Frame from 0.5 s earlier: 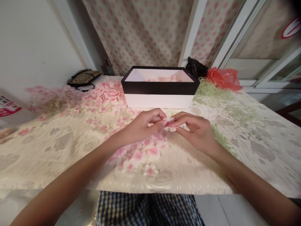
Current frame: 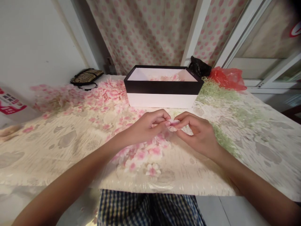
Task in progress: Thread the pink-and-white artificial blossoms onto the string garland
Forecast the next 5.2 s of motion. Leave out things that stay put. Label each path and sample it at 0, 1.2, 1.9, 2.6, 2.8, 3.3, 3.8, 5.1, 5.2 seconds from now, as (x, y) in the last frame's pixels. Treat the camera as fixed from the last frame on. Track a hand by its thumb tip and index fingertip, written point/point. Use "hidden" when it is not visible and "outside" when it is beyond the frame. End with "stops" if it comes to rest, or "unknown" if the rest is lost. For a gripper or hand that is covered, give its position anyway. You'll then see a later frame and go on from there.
pink-and-white artificial blossom: (172, 124) (181, 114) (180, 125) (187, 133) (184, 135) (181, 134) (180, 135) (185, 116) (185, 116)
thin pale green garland string: hidden hidden (165, 120) (177, 131) hidden hidden hidden (174, 120) (174, 123)
left hand: (172, 124)/(171, 125) (165, 115)/(170, 118) (168, 119)/(167, 119) (177, 133)/(177, 136) (177, 135)/(175, 139) (176, 134)/(174, 140) (178, 138)/(175, 142) (167, 124)/(177, 121) (168, 120)/(173, 120)
right hand: (177, 129)/(178, 131) (185, 115)/(177, 114) (184, 126)/(179, 124) (185, 137)/(188, 134) (181, 139)/(185, 135) (177, 136)/(182, 134) (176, 139)/(182, 136) (184, 118)/(186, 116) (181, 117)/(185, 117)

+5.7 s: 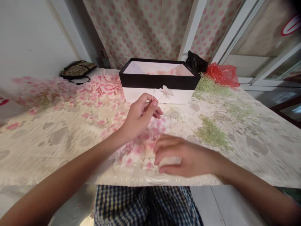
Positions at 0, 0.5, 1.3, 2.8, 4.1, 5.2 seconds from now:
pink-and-white artificial blossom: (166, 92) (172, 116) (181, 150) stops
pink-and-white artificial blossom: (150, 164) (182, 139) hidden (157, 119) (168, 122) (168, 122)
thin pale green garland string: (156, 96) (166, 122) (181, 160) stops
left hand: (158, 101)/(157, 104) (172, 133)/(173, 135) (160, 123)/(159, 128) (157, 115)/(162, 113) (169, 127)/(169, 110) (168, 124)/(169, 110)
right hand: (160, 173)/(160, 170) (182, 139)/(184, 144) (180, 112)/(182, 109) (178, 114)/(178, 115) (168, 121)/(172, 119) (170, 120)/(173, 112)

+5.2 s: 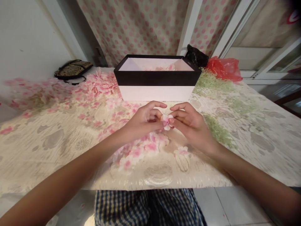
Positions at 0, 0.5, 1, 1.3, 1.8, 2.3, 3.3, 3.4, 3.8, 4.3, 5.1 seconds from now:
pink-and-white artificial blossom: (167, 122) (167, 119) (167, 120) (166, 121) (167, 120) (167, 120) (167, 124) (168, 125) (179, 113) (176, 114) (188, 107)
thin pale green garland string: (183, 163) (183, 163) (183, 163) (183, 163) (183, 163) (183, 163) (183, 163) (183, 163) (183, 163) (179, 148) (174, 125)
left hand: (167, 124)/(168, 109) (166, 121)/(166, 107) (166, 121)/(165, 107) (166, 122)/(166, 106) (166, 122)/(166, 107) (167, 123)/(167, 108) (170, 126)/(170, 110) (169, 128)/(173, 112) (174, 143)/(179, 147) (186, 156)/(185, 161) (173, 125)/(171, 125)
right hand: (170, 120)/(173, 111) (199, 116)/(196, 119) (202, 124)/(199, 125) (194, 119)/(191, 122) (192, 117)/(188, 120) (178, 123)/(178, 124) (169, 128)/(174, 128) (169, 128)/(174, 125) (176, 115)/(176, 114) (175, 114)/(174, 113) (187, 108)/(189, 106)

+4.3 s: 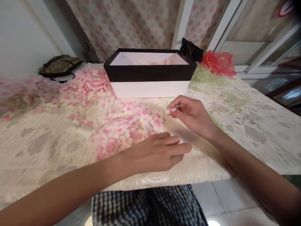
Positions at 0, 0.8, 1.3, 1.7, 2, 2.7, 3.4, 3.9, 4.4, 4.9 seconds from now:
pink-and-white artificial blossom: hidden hidden hidden (186, 132) (170, 138) (161, 145) (158, 151) (170, 149) (185, 146) (181, 134)
pink-and-white artificial blossom: (171, 110) (184, 102) (183, 104) (179, 107) (183, 106) (178, 129) (176, 132) (175, 138) (187, 130) hidden
thin pale green garland string: (175, 145) (169, 122) (166, 122) (175, 126) (169, 123) hidden hidden hidden (181, 136) hidden
left hand: (183, 153)/(182, 158) (168, 122)/(167, 122) (164, 119)/(163, 121) (170, 129)/(169, 130) (171, 124)/(168, 126) (170, 132)/(170, 135) (170, 136)/(166, 142) (169, 138)/(164, 148) (175, 135)/(183, 133) (154, 122)/(159, 120)
right hand: (171, 110)/(169, 110) (182, 104)/(185, 101) (181, 107)/(184, 104) (177, 108)/(177, 107) (180, 106)/(180, 104) (175, 130)/(177, 131) (172, 135)/(175, 136) (174, 136)/(176, 140) (189, 118)/(187, 114) (193, 121)/(194, 122)

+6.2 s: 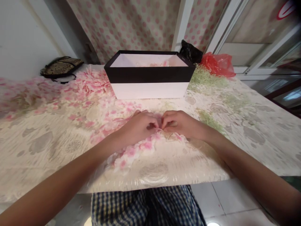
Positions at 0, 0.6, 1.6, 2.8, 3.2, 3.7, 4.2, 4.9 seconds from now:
pink-and-white artificial blossom: hidden hidden hidden hidden hidden (171, 119) (171, 124) (172, 131)
pink-and-white artificial blossom: (159, 129) (158, 117) (161, 119) (166, 116) (173, 108) (184, 99) (173, 115) (174, 113)
left hand: (157, 127)/(158, 132) (157, 111)/(156, 117) (163, 119)/(161, 108) (164, 121)/(164, 113) (170, 143)/(184, 142) (167, 121)/(165, 117) (163, 119)/(164, 117) (164, 123)/(167, 121)
right hand: (166, 128)/(163, 132) (171, 119)/(168, 122) (165, 122)/(167, 119) (166, 119)/(166, 111) (173, 109)/(172, 108) (181, 100)/(185, 100) (174, 116)/(174, 114) (173, 114)/(174, 111)

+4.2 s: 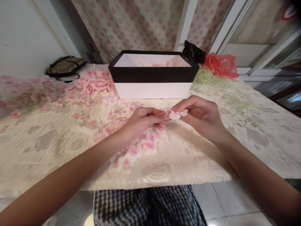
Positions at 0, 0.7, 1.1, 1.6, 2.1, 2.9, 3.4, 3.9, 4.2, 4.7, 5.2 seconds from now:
pink-and-white artificial blossom: hidden hidden hidden hidden hidden hidden (156, 148) (159, 144) (162, 146) (198, 152) hidden
pink-and-white artificial blossom: (175, 124) (175, 131) hidden hidden hidden hidden (173, 139) (175, 135) (177, 136) (200, 143) hidden
pink-and-white artificial blossom: (178, 114) (179, 112) (184, 112) (177, 129) (174, 133) (172, 135) (172, 121) (172, 120) (167, 113) (195, 131) hidden
left hand: (167, 118)/(167, 116) (167, 123)/(170, 120) (169, 120)/(170, 126) (171, 127)/(171, 132) (169, 130)/(168, 138) (171, 134)/(167, 142) (172, 125)/(163, 134) (169, 122)/(173, 128) (172, 118)/(172, 122) (147, 98)/(153, 105) (152, 123)/(157, 117)
right hand: (178, 115)/(178, 113) (177, 114)/(179, 111) (183, 115)/(186, 110) (179, 126)/(176, 131) (178, 131)/(173, 135) (174, 131)/(174, 135) (178, 126)/(171, 120) (178, 109)/(169, 112) (177, 115)/(167, 103) (194, 126)/(192, 125) (177, 109)/(173, 105)

